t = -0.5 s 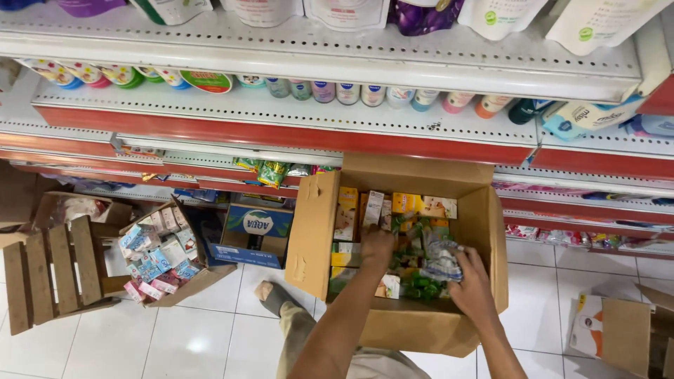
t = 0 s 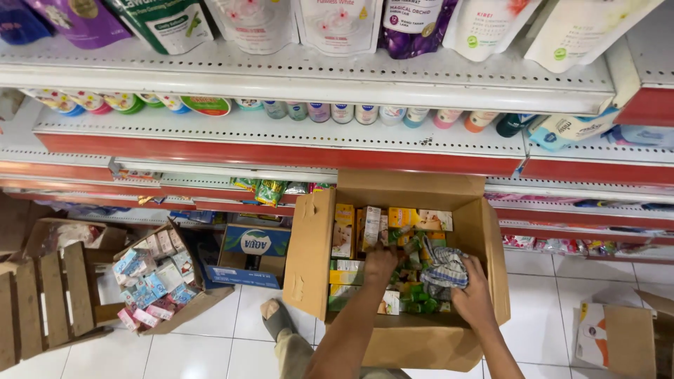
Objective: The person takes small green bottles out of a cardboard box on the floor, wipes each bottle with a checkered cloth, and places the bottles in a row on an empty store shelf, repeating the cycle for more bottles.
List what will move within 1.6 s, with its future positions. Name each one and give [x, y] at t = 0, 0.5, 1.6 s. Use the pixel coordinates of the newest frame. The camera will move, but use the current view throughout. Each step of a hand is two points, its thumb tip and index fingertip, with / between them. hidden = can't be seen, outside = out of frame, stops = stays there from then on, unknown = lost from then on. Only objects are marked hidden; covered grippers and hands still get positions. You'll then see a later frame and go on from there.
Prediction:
checkered cloth: [445, 270] [463, 268] [325, 262]
left hand: [388, 259]/[386, 248] [398, 234]/[398, 227] [315, 280]/[321, 274]
right hand: [459, 284]/[456, 254] [478, 279]/[479, 267] [330, 246]/[323, 244]

